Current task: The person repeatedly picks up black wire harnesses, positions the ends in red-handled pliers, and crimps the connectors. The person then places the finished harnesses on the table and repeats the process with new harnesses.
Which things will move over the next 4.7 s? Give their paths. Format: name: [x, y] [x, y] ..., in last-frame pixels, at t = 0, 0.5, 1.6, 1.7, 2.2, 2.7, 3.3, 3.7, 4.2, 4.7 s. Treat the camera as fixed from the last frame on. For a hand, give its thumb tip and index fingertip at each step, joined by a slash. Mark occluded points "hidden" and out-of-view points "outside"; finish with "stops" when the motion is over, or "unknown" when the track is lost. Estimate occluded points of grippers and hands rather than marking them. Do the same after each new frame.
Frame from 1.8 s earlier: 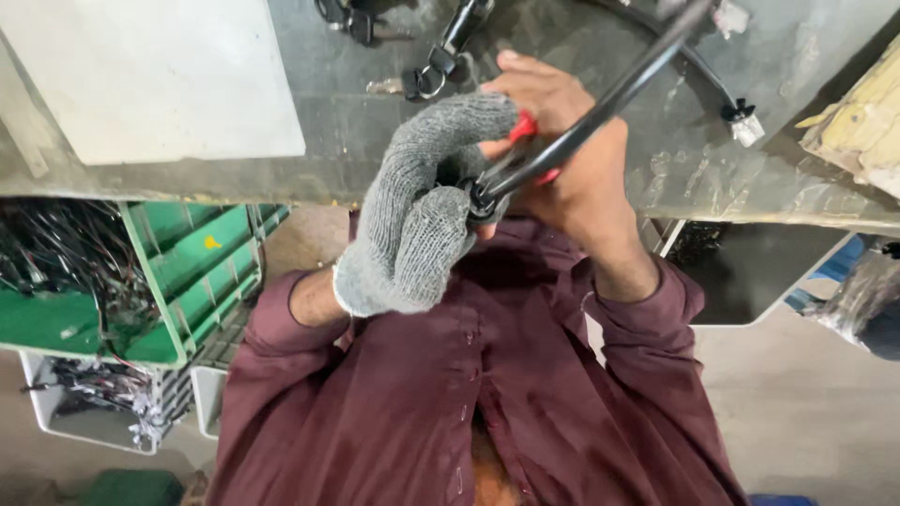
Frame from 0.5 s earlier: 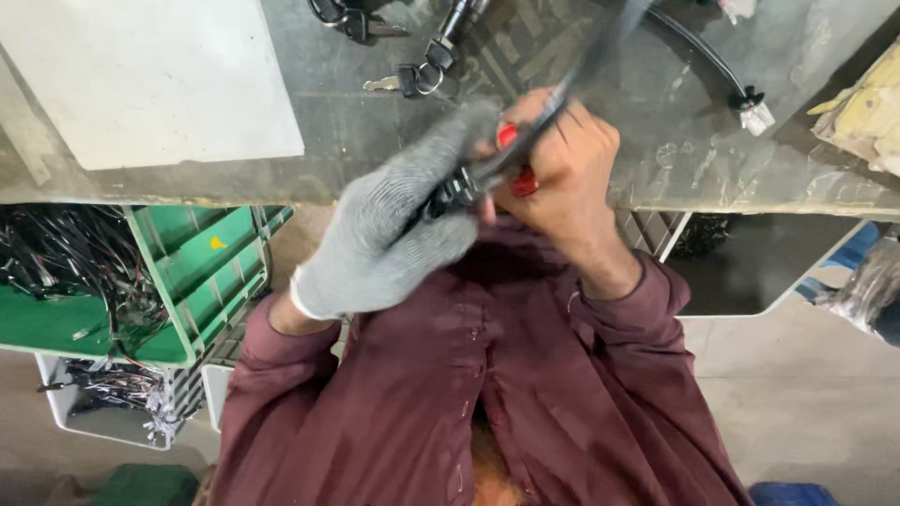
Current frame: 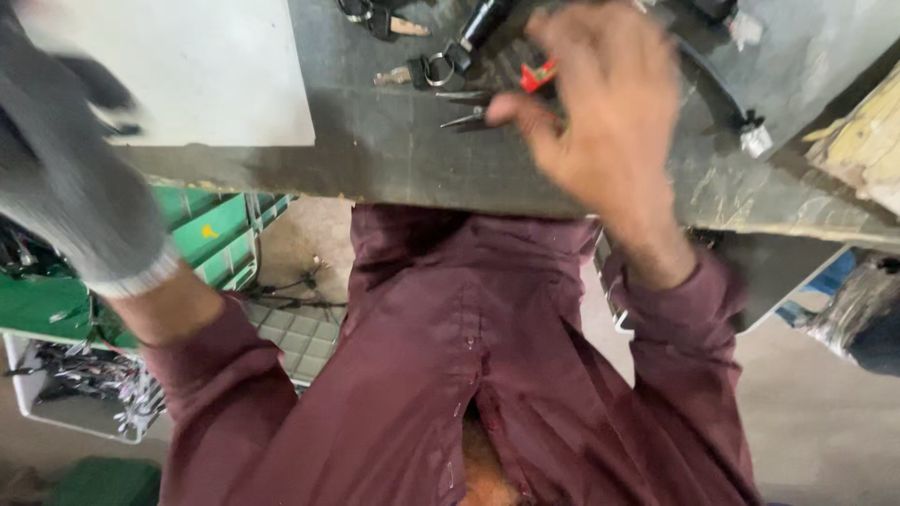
black wire harness with key switch: [373, 14] outside [381, 139] [366, 130] [679, 324] [445, 38] [279, 136] [297, 106] [413, 61] [389, 61]
right hand: [509, 97]/[547, 50] [588, 2]/[581, 4] [421, 201]/[456, 167] [469, 205]/[505, 159] [808, 425]/[799, 400] [465, 154]/[481, 81] [510, 164]/[515, 116] [501, 169]/[503, 112] [506, 158]/[504, 114] [496, 165]/[502, 118]

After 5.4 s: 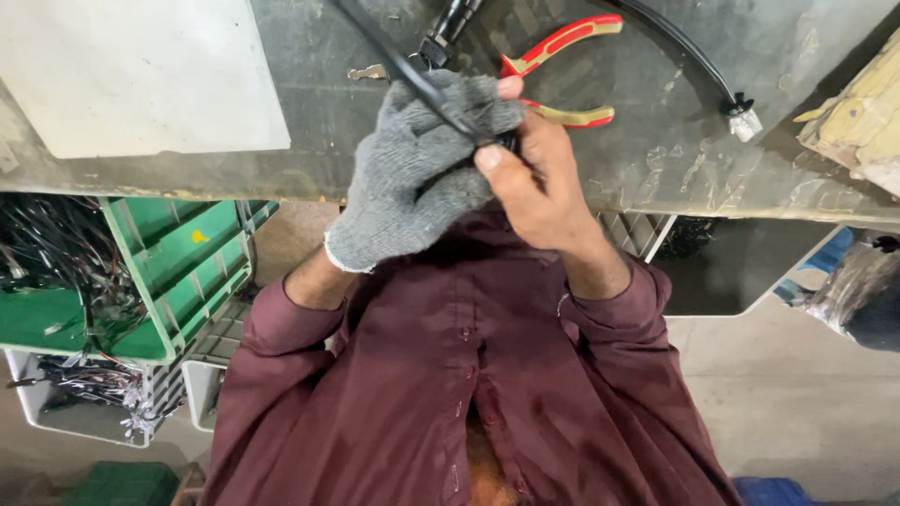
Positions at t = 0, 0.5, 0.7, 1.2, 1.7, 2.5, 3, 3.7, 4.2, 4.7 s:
red-handled pliers: [532, 82] [532, 82] [532, 82] [557, 100] [533, 156] [523, 172] [500, 143] [541, 89] stops
black wire harness with key switch: [394, 59] [347, 100] [474, 39] [496, 98] [592, 99] [557, 80] [562, 169] hidden hidden hidden
left hand: [499, 183]/[508, 110] [478, 206]/[483, 186] [474, 193]/[477, 99] [455, 196]/[480, 166] [492, 196]/[491, 104] [443, 190]/[447, 133] [483, 255]/[491, 145] [41, 42]/outside [426, 45]/outside [471, 172]/[481, 154]
right hand: [495, 163]/[472, 135] [485, 218]/[469, 179] [515, 158]/[522, 89] [529, 128]/[561, 75] [508, 151]/[534, 125] [509, 177]/[529, 150] [450, 152]/[507, 139] [526, 29]/[564, 7] outside/[594, 11] [567, 174]/[494, 160]

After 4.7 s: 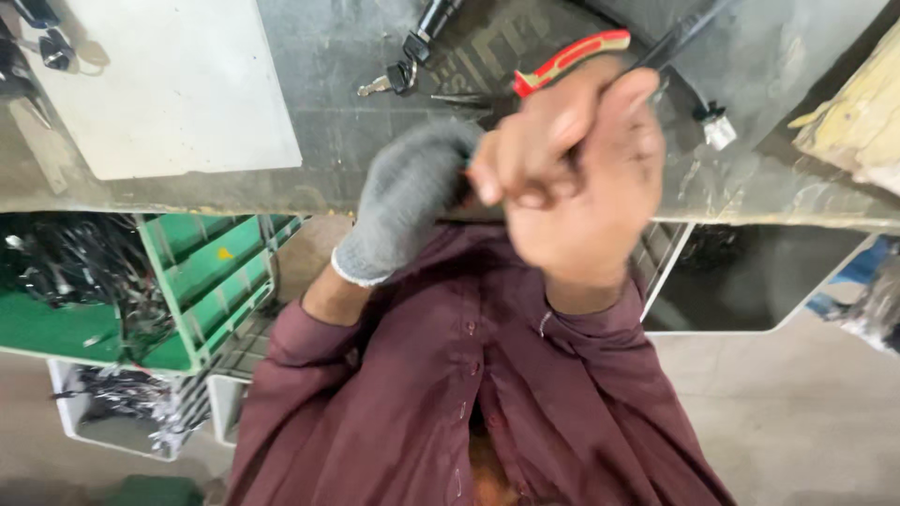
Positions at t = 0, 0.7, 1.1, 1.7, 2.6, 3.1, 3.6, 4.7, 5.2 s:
black wire harness with key switch: [626, 77] [401, 122] [705, 294] [419, 88] [309, 141] hidden hidden hidden hidden
black wire harness with key switch: [598, 6] [598, 6] [598, 6] [598, 6] [598, 6] [598, 6] [486, 27] [368, 165] [654, 323]
left hand: [470, 182]/[480, 166] [446, 155]/[474, 123] [598, 325]/[615, 308] [433, 135]/[446, 89] [488, 198]/[479, 155] [448, 156]/[447, 126] [494, 53]/outside [396, 205]/[436, 183] [586, 330]/[596, 305]
right hand: [545, 175]/[480, 166] [521, 168]/[557, 163] [859, 344]/[864, 277] [485, 163]/[487, 118] [495, 198]/[499, 139] [830, 30]/[878, 15] [589, 40]/[593, 23] [452, 208]/[489, 147] [892, 394]/[858, 335]

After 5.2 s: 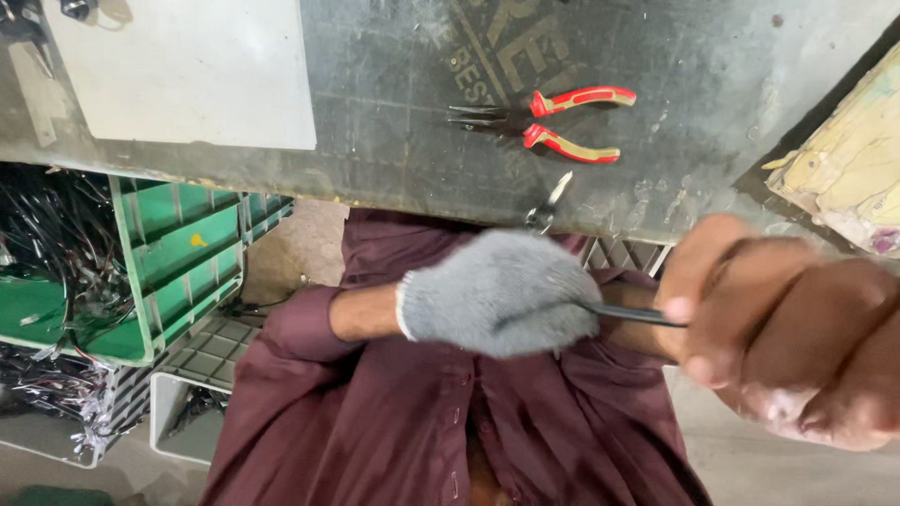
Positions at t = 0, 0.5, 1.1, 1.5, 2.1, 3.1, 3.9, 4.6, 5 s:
red-handled pliers: [543, 119] [543, 119] [543, 119] [543, 119] [543, 119] [572, 174] [525, 172] [508, 182] [516, 171]
black wire harness with key switch: [647, 316] [399, 96] [326, 106] [407, 74] [350, 215] [576, 106] [529, 90] [547, 99] [559, 101]
left hand: [572, 334]/[583, 311] [471, 149]/[471, 105] [504, 180]/[487, 140] [510, 169]/[507, 107] [491, 270]/[510, 237] [495, 203]/[517, 158] [494, 202]/[472, 108] [453, 198]/[448, 130] [483, 221]/[479, 127]
right hand: [842, 388]/[818, 332] [474, 191]/[482, 156] [519, 180]/[521, 135] [520, 175]/[510, 157] [512, 269]/[470, 229] [525, 167]/[540, 131] [503, 176]/[527, 155] [482, 180]/[508, 158] [483, 158]/[514, 147]

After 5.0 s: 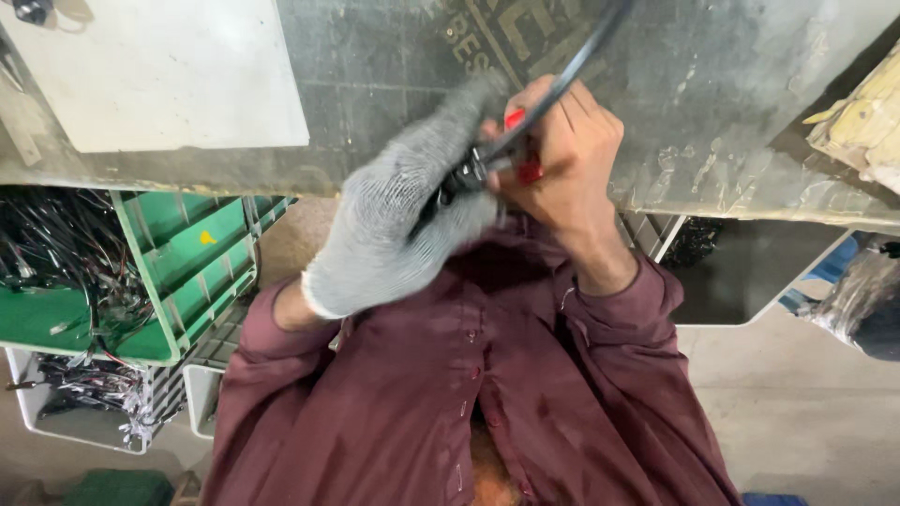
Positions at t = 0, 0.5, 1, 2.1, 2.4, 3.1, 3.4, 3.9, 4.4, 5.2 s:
red-handled pliers: [522, 145] [548, 75] [719, 62] [779, 64] stops
black wire harness with key switch: hidden hidden hidden [372, 165] [668, 340] [302, 89] [310, 181] [306, 106] [380, 53] [415, 60]
left hand: [490, 208]/[477, 105] [59, 43]/outside unknown
right hand: [485, 133]/[518, 118] [497, 121]/[548, 44] [593, 66]/[691, 33] [521, 209]/[510, 204] unknown

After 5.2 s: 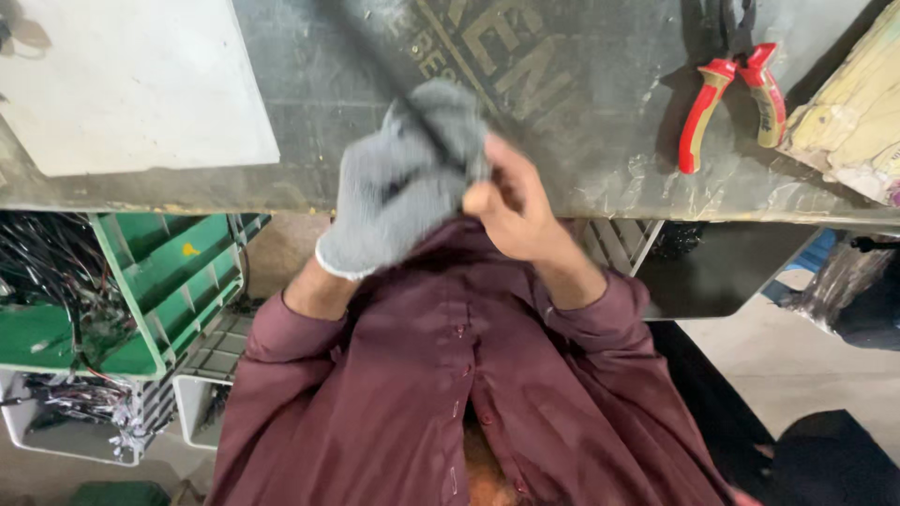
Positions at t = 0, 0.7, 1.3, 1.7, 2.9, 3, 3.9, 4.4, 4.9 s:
red-handled pliers: [735, 73] [705, 77] [497, 154] [494, 158] [491, 176] [498, 186] [517, 78] stops
black wire harness with key switch: [380, 77] [559, 90] [572, 97] [522, 82] [611, 192] [619, 170] hidden hidden hidden
black wire harness with key switch: hidden hidden hidden hidden hidden hidden hidden [531, 100] [366, 249]
left hand: [465, 191]/[478, 171] [445, 177]/[470, 147] [438, 202]/[445, 126] [463, 220]/[435, 118] [463, 276]/[493, 166] [458, 259]/[476, 151] [335, 68]/outside [445, 231]/[468, 209] [296, 173]/[364, 123]
right hand: [475, 188]/[478, 136] [686, 114]/[706, 69] [449, 155]/[494, 133] [470, 156]/[485, 132] [454, 185]/[483, 163] [455, 190]/[485, 164] unknown

